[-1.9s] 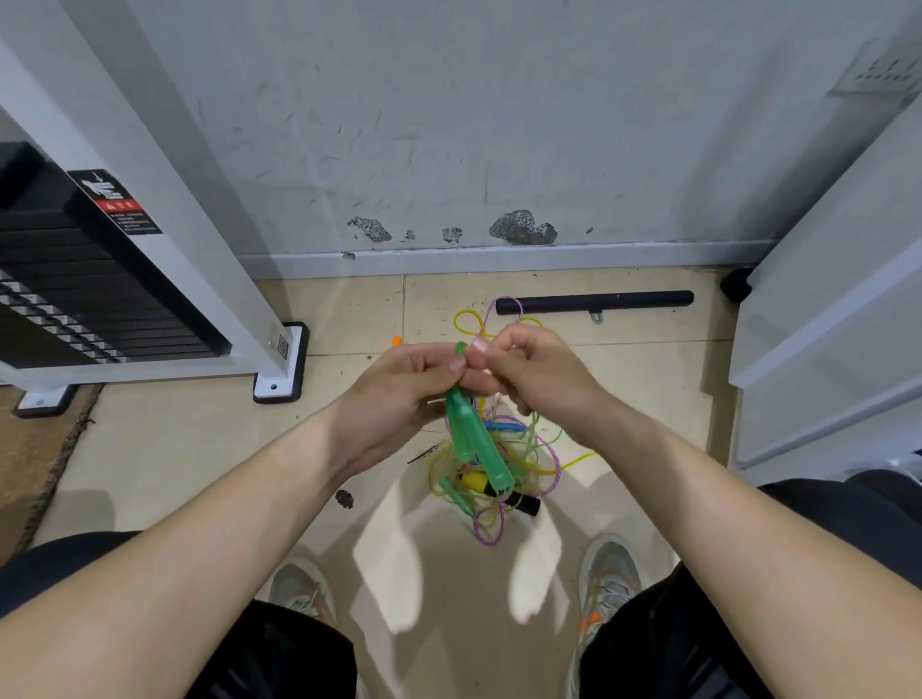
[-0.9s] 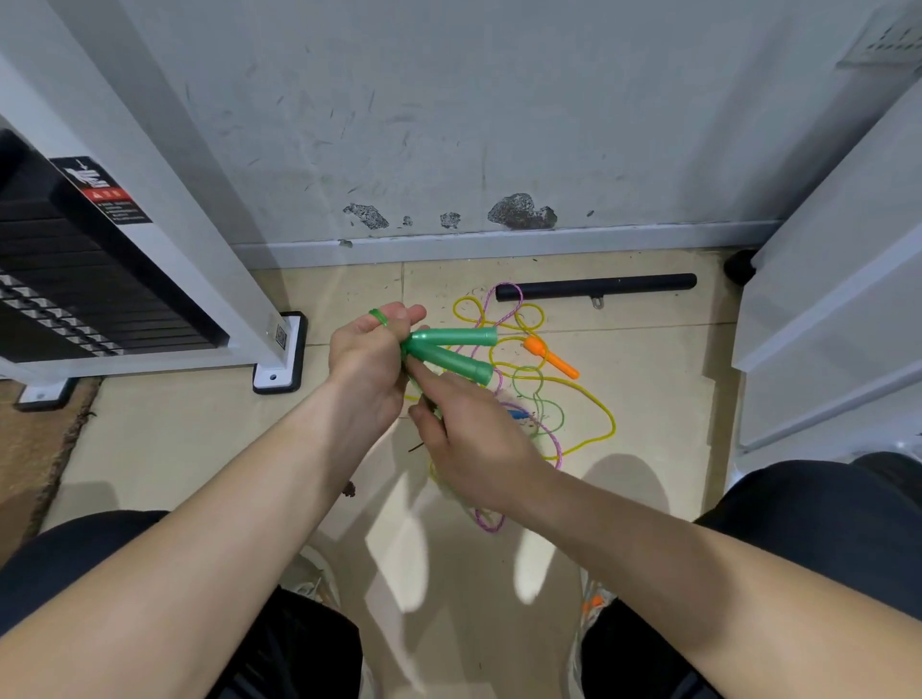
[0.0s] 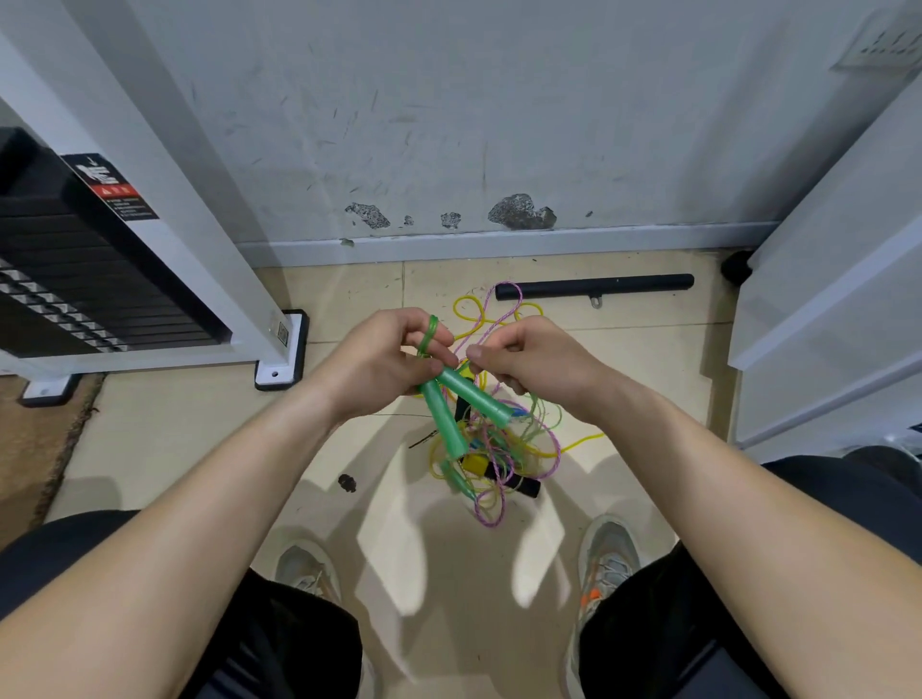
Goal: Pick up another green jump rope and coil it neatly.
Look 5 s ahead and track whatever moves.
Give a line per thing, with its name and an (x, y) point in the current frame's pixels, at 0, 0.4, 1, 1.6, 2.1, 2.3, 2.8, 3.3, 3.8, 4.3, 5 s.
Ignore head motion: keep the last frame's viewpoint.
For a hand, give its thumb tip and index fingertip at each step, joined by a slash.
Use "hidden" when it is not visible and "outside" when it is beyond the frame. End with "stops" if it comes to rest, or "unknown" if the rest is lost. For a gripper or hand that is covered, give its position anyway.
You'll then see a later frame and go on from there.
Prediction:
green jump rope: (455, 401) (444, 369) (463, 316) (457, 319) (467, 391) (451, 359) (459, 329) (469, 384) (461, 336) (450, 325) (451, 351)
left hand: (435, 365)/(446, 345) (424, 337)/(434, 316) (420, 320)/(414, 305) (430, 318)/(426, 307) (454, 382)/(457, 350) (454, 358)/(444, 328) (441, 314)/(434, 318) (456, 375)/(450, 337) (456, 333)/(430, 315) (442, 314)/(431, 319) (465, 351)/(434, 320)
right hand: (465, 349)/(473, 374) (464, 350)/(445, 348) (447, 355)/(446, 366) (463, 353)/(477, 368) (480, 356)/(482, 382) (482, 351)/(467, 357) (455, 359)/(449, 370) (485, 359)/(492, 379) (470, 352)/(460, 332) (458, 360)/(459, 362) (486, 359)/(476, 369)

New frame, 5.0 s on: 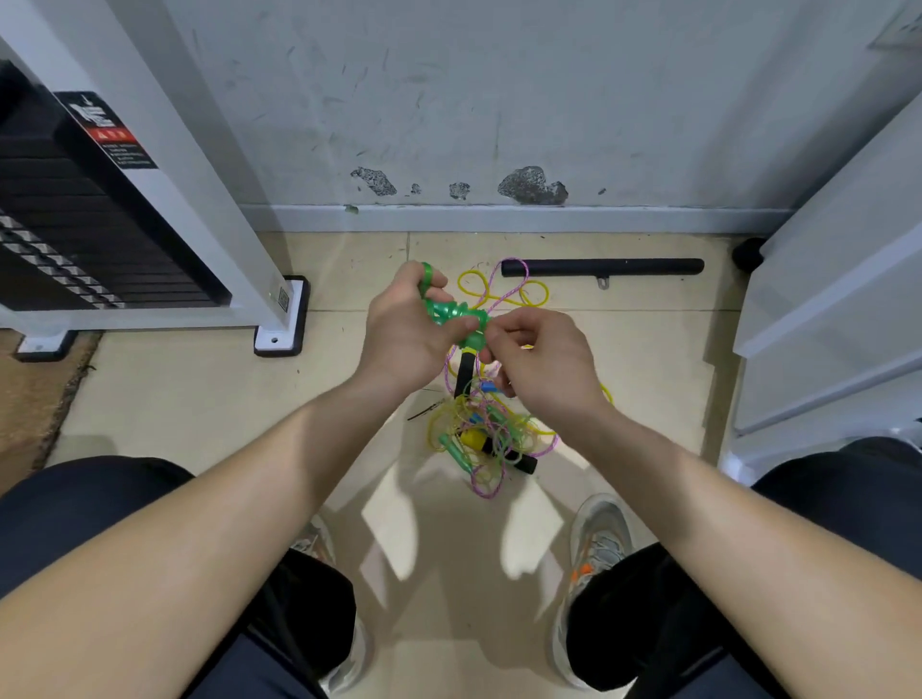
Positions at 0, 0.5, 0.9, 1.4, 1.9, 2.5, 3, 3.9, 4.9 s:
green jump rope: (460, 320) (464, 301) (477, 357) (471, 307) (469, 304) (472, 343) (464, 318) stops
left hand: (473, 320)/(443, 287) (460, 284)/(428, 290) (479, 350)/(460, 303) (460, 294)/(431, 304) (467, 292)/(465, 292) (485, 344)/(445, 285) (466, 304)/(418, 295) (464, 317)/(439, 297) (481, 294)/(445, 299)
right hand: (495, 329)/(484, 339) (469, 340)/(469, 360) (507, 327)/(510, 352) (477, 331)/(466, 332) (476, 349)/(480, 383) (506, 333)/(491, 349) (495, 312)/(482, 314) (500, 313)/(499, 323) (498, 303)/(493, 308)

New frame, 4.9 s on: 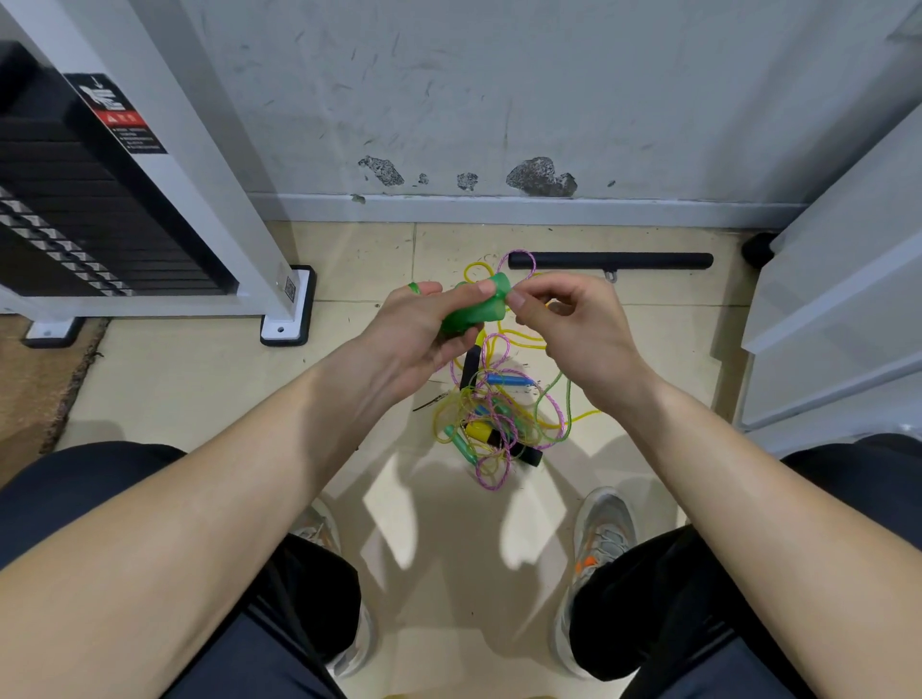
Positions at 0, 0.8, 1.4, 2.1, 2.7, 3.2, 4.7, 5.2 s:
green jump rope: (475, 307) (481, 307) (469, 342) (495, 422) (465, 413) (437, 392) (433, 410) (433, 400)
left hand: (494, 283)/(455, 289) (484, 290)/(476, 263) (480, 359)/(485, 285) (497, 455)/(528, 386) (488, 341)/(476, 365) (435, 304)/(419, 323) (434, 315)/(415, 332) (438, 311)/(432, 331)
right hand: (511, 292)/(506, 298) (487, 316)/(511, 315) (485, 358)/(482, 358) (513, 295)/(495, 308) (501, 288)/(514, 324) (482, 310)/(507, 350) (449, 344)/(449, 338) (471, 313)/(469, 310)

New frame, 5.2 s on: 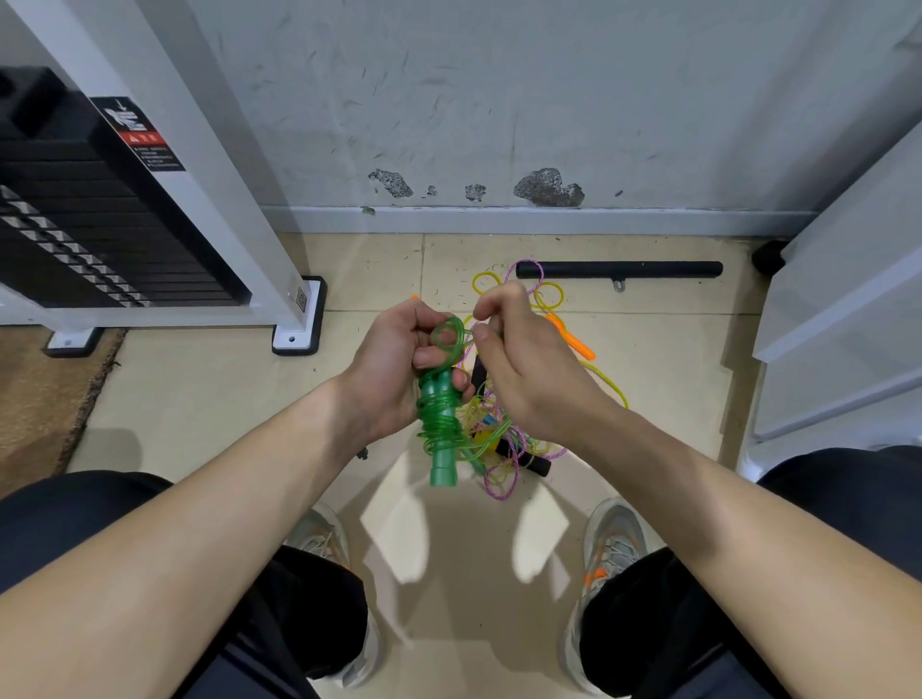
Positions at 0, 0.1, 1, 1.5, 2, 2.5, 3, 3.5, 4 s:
green jump rope: (441, 411) (439, 408) (445, 414) (448, 424) (448, 437) (443, 452) (456, 464) (489, 382) (441, 186)
left hand: (446, 323)/(439, 342) (443, 320)/(438, 339) (461, 329)/(472, 346) (460, 334)/(469, 355) (467, 347)/(472, 367) (477, 360)/(471, 385) (495, 367)/(499, 408) (488, 316)/(507, 334) outside
right hand: (477, 325)/(476, 322) (476, 327)/(476, 327) (467, 348)/(472, 341) (455, 362)/(452, 336) (455, 355)/(459, 345) (475, 324)/(488, 322) (509, 269)/(524, 274) (459, 176)/(489, 167) outside

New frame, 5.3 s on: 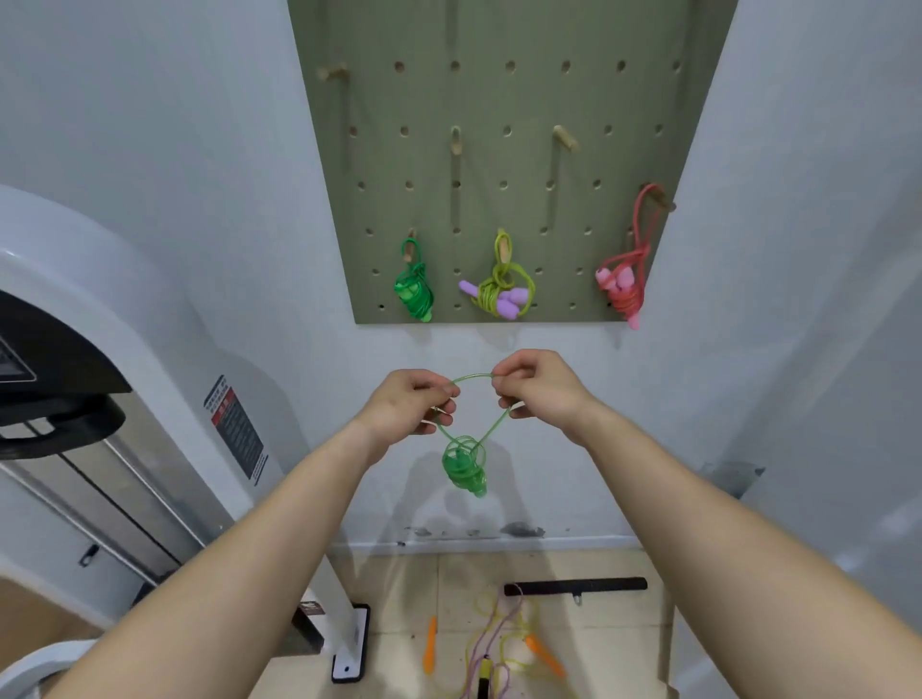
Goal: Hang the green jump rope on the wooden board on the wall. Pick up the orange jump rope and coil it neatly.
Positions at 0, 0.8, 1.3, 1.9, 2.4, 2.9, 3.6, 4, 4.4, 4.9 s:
green jump rope: (465, 458) (589, 248) (549, 233) (552, 236) (552, 236) hidden hidden hidden hidden hidden
left hand: (448, 391)/(457, 399) (564, 153)/(566, 151) (545, 153)/(549, 149) (536, 211)/(506, 193) (503, 314)/(484, 297) (474, 505)/(462, 487) (474, 698)/(463, 674) outside outside/(448, 684) (430, 695)/(427, 687)
right hand: (495, 383)/(496, 380) (616, 143)/(609, 127) (577, 153)/(575, 140) (580, 220)/(584, 193) (526, 314)/(536, 286) (503, 511)/(504, 488) (515, 694)/(516, 660) outside outside/(507, 698) outside

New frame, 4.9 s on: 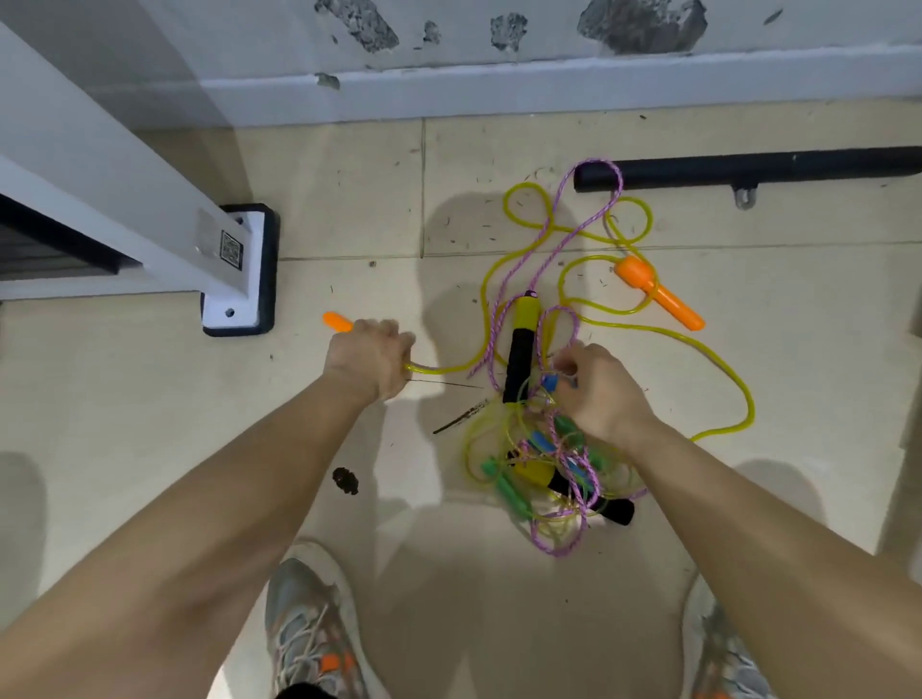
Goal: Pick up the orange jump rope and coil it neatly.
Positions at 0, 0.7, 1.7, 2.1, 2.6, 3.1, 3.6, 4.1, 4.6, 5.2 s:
orange-handled jump rope with yellow cord: (526, 295) (529, 357) (488, 310) (446, 342) (510, 280) (535, 285) (409, 180) (652, 284) (535, 248) (362, 161)
left hand: (405, 360)/(399, 349) (500, 578)/outside unknown
right hand: (569, 381)/(561, 370) (552, 464)/(560, 502) (866, 341)/(807, 274) (608, 384)/(658, 309) (738, 173)/(727, 303) (883, 324)/(808, 315) (647, 393)/(621, 430) unknown

